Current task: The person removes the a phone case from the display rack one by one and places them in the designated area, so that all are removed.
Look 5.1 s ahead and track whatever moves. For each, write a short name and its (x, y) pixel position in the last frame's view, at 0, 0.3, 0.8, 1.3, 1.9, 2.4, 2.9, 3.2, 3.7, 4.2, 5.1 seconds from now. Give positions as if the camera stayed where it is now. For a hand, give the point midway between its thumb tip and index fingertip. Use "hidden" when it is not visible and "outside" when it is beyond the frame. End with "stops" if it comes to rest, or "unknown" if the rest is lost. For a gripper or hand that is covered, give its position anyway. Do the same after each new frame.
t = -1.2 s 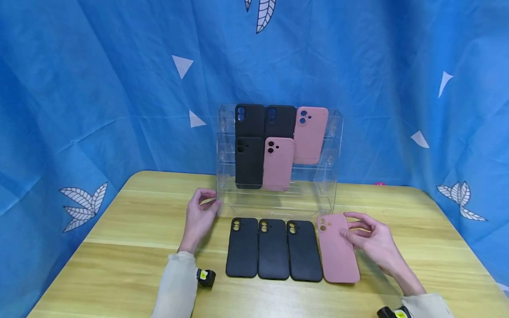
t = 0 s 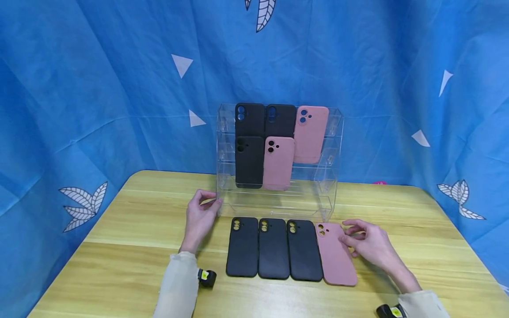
right hand: (340, 230) (342, 224) (344, 209) (339, 192) (325, 175) (311, 160) (304, 154) (300, 151) (294, 148) stops

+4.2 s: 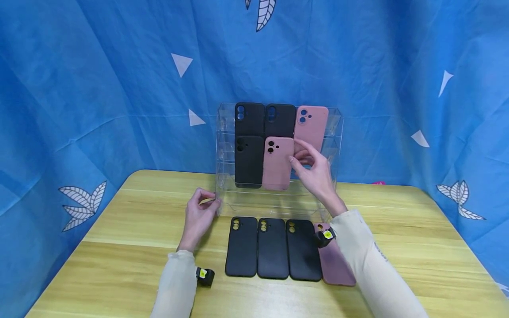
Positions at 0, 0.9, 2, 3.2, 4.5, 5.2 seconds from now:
pink phone case: (278, 163) (278, 163) (284, 167) (306, 196) (340, 226) (357, 235)
right hand: (292, 149) (294, 152) (300, 151) (321, 177) (353, 204) (368, 213)

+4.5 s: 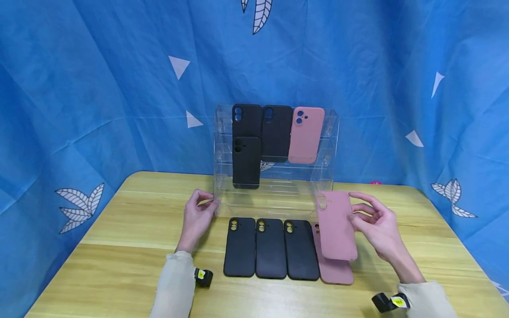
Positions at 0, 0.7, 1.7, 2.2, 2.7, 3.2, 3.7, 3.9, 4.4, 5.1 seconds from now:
pink phone case: (336, 225) (349, 233) (365, 248) (363, 253) (362, 255) (361, 256) (360, 250) stops
right hand: (349, 204) (364, 212) (373, 225) (370, 231) (367, 235) (367, 236) (369, 217) (365, 211) (350, 200) (323, 180)

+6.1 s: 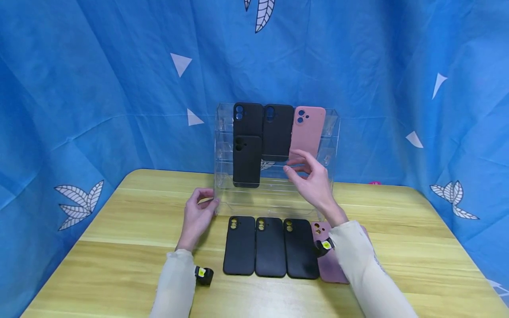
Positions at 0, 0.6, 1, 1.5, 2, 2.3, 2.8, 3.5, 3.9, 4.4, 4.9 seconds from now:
black phone case: (247, 161) (247, 161) (247, 161) (247, 162) (245, 163) (246, 162) (247, 157) (256, 165) (269, 172) (282, 181) (294, 191)
right hand: (288, 159) (274, 151) (266, 148) (261, 146) (259, 151) (259, 151) (263, 144) (272, 149) (284, 156) (296, 164) (307, 173)

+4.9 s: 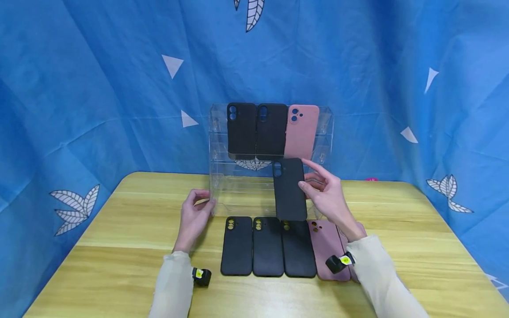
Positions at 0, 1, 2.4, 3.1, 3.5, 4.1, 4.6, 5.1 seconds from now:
black phone case: (289, 190) (320, 206) (371, 227) (389, 244) (387, 250) (385, 255) (383, 247) (383, 247)
right hand: (302, 171) (334, 186) (383, 204) (397, 219) (394, 226) (396, 234) (392, 226) (372, 205)

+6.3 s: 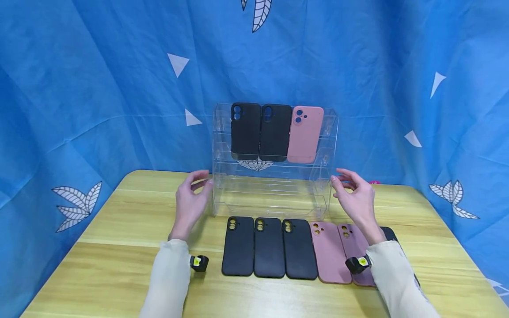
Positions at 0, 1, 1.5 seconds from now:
left hand: (213, 177) (234, 120) (235, 118)

